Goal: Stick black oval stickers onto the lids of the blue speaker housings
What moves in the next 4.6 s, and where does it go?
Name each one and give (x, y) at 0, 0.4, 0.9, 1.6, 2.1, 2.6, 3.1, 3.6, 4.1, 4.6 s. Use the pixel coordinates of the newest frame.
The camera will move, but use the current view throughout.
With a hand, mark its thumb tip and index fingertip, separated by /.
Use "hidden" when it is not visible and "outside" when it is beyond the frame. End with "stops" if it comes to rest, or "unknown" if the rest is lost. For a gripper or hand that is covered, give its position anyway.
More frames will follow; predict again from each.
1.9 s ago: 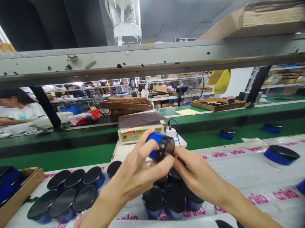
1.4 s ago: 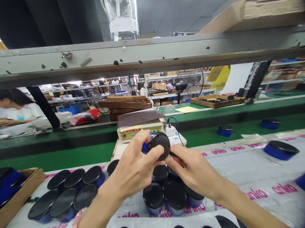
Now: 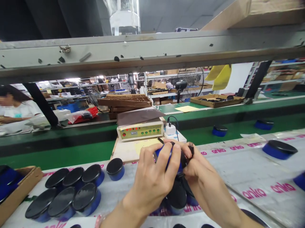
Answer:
black test cable with plug: (191, 151) (199, 148) (197, 148) (229, 122) (188, 158) (182, 163) (214, 191) (219, 184) (166, 152) (171, 152)
blue speaker housing with black lid: (170, 158) (156, 146) (169, 156) (211, 117) (205, 136) (199, 153) (194, 167) stops
blue speaker housing with black lid: (160, 173) (160, 173) (160, 173) (160, 173) (158, 168) stops
blue speaker housing with black lid: (154, 198) (154, 198) (154, 198) (154, 198) (154, 198) (151, 192) (149, 189) (180, 200) stops
blue speaker housing with black lid: (177, 198) (177, 198) (177, 198) (177, 198) (177, 198) (177, 198) (183, 198) (178, 203) (171, 211) (171, 211)
blue speaker housing with black lid: (194, 192) (194, 192) (194, 192) (194, 192) (194, 192) (194, 192) (208, 192) (196, 193) (154, 166) (109, 192)
left hand: (172, 160)/(178, 147) (170, 151)/(158, 131) (172, 160)/(172, 138) (158, 178)/(162, 163) (167, 177)/(165, 158) (176, 207)/(167, 181) (186, 223)/(179, 189) (224, 223)/(202, 162) (140, 151)/(145, 140) (118, 167)/(118, 166)
right hand: (182, 166)/(182, 157) (191, 142)/(189, 154) (180, 157)/(179, 152) (212, 126)/(234, 129) (184, 167)/(184, 162) (177, 172)/(181, 169) (211, 202)/(219, 204) (204, 192)/(194, 165) (145, 161)/(151, 156) (112, 184)/(119, 179)

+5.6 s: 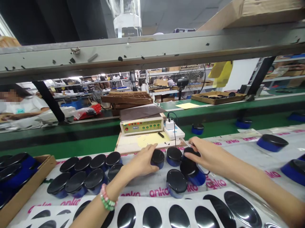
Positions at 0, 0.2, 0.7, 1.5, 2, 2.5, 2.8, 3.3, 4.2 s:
black test cable with plug: (193, 148) (191, 133) (170, 149) (168, 131) (140, 135) (157, 130) (241, 122) (188, 150) (199, 125)
blue speaker housing with black lid: (192, 155) (192, 155) (192, 155) (192, 155) (192, 155) (192, 155) (192, 155) (185, 158) (172, 163)
blue speaker housing with black lid: (157, 158) (158, 160) (161, 160) (153, 143) (135, 146) (131, 156) (129, 161) stops
blue speaker housing with black lid: (174, 156) (174, 156) (172, 155) (163, 163) (163, 163) (163, 163) (163, 163) (169, 162) (161, 138)
blue speaker housing with black lid: (192, 171) (204, 181) stops
left hand: (161, 169)/(161, 147) (162, 170)/(161, 150) (165, 172)/(165, 150) (160, 157)/(156, 127) (128, 151)/(131, 129) (131, 175)/(137, 154) (124, 178)/(140, 161) (166, 172)/(177, 154) (151, 127)/(170, 134)
right hand: (186, 153)/(194, 153) (188, 136)/(195, 139) (176, 159)/(177, 153) (158, 137)/(156, 134) (132, 142)/(139, 141) (151, 134)/(160, 135) (220, 129)/(237, 134) (184, 154)/(190, 152) (180, 137)/(193, 141)

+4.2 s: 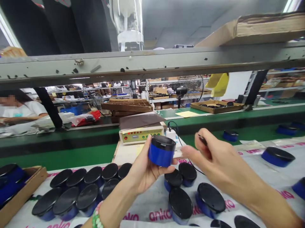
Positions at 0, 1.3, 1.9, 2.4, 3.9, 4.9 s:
black test cable with plug: (202, 139) (185, 158) (176, 161) (269, 139) (179, 152) (177, 153)
blue speaker housing with black lid: (162, 151) (168, 150) (160, 157) (157, 184) (160, 152) (158, 145)
left hand: (152, 138)/(171, 147) (171, 162)/(183, 165) (164, 172)/(163, 132) (150, 195)/(167, 164) (162, 143)/(163, 139) (159, 154)/(169, 156)
right hand: (183, 152)/(196, 157) (177, 153)/(171, 156) (170, 164)/(177, 173) (280, 97)/(257, 108) (181, 156)/(187, 167) (172, 151)/(167, 156)

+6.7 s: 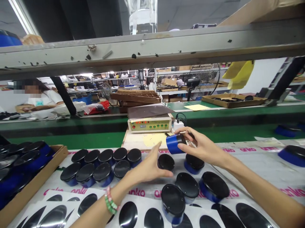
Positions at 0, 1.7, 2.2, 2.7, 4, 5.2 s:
black test cable with plug: (191, 136) (140, 158) (174, 166) (220, 176) (254, 169) (151, 146)
blue speaker housing with black lid: (166, 164) (131, 177) (135, 186) (136, 181) stops
blue speaker housing with black lid: (187, 187) (187, 187) (187, 187) (187, 187) (198, 183) (219, 179)
blue speaker housing with black lid: (214, 187) (214, 187) (214, 187) (215, 185) (225, 173) (145, 160)
blue speaker housing with black lid: (175, 143) (132, 158) stops
blue speaker housing with black lid: (194, 163) (194, 163) (194, 163) (179, 156) stops
left hand: (174, 176)/(163, 142) (131, 190)/(132, 152) (153, 178)/(157, 152) (183, 166)/(186, 150) (218, 216)/(201, 163) (149, 176)/(147, 147)
right hand: (179, 143)/(177, 134) (140, 165)/(138, 161) unknown

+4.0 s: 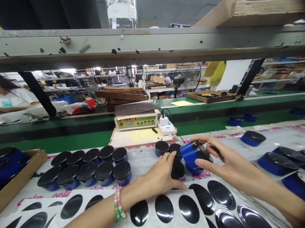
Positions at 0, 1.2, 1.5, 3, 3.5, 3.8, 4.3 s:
black test cable with plug: (215, 151) (136, 142) (216, 121) hidden (200, 128) (177, 141) (178, 140)
blue speaker housing with black lid: (177, 170) (194, 163) (194, 163) (194, 163) (194, 163) hidden hidden
blue speaker housing with black lid: (194, 157) (133, 155) hidden (134, 154) stops
blue speaker housing with black lid: (162, 149) (162, 149) (162, 149) (176, 153) (157, 135) (154, 139) (159, 138)
left hand: (191, 193)/(180, 152) (134, 169)/(133, 143) (142, 163)/(146, 148) (180, 161)/(177, 143) (149, 123)/(164, 127) (146, 124)/(161, 129) (170, 143)/(160, 128)
right hand: (196, 159)/(195, 147) (129, 146)/(136, 147) (203, 128)/(216, 129) unknown

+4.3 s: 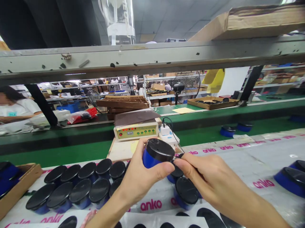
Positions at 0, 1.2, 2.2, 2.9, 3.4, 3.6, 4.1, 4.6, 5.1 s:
black test cable with plug: (179, 156) (171, 150) (200, 178) (201, 178) (181, 159) (168, 156) (194, 142) (202, 175) (207, 177)
blue speaker housing with black lid: (186, 193) (186, 193) (186, 193) (189, 181) (169, 172) (158, 172) (135, 191) (137, 193) (137, 193)
blue speaker housing with black lid: hidden hidden (200, 182) (190, 186) (183, 188) stops
blue speaker housing with black lid: (158, 155) (154, 150) (175, 215) (173, 215) (173, 215) (173, 215) (173, 215) (172, 210) (171, 159)
blue speaker housing with black lid: (175, 174) (175, 174) (175, 174) (170, 165) hidden hidden hidden hidden hidden
blue speaker housing with black lid: hidden hidden hidden hidden hidden hidden (196, 185) (200, 184) (205, 187)
left hand: (170, 162)/(160, 142) (153, 163)/(170, 162) (172, 202)/(178, 178) (176, 175)/(170, 156) (180, 191)/(176, 154) (167, 188)/(163, 159) (137, 206)/(139, 178) outside/(179, 193) (175, 170)/(176, 152)
right hand: (177, 162)/(187, 177) (165, 159)/(155, 156) (201, 191)/(204, 188) (192, 189)/(194, 181) (170, 166)/(173, 163) (154, 166)/(163, 169) (182, 146)/(196, 150) (201, 192)/(205, 183) (205, 191)/(207, 184)

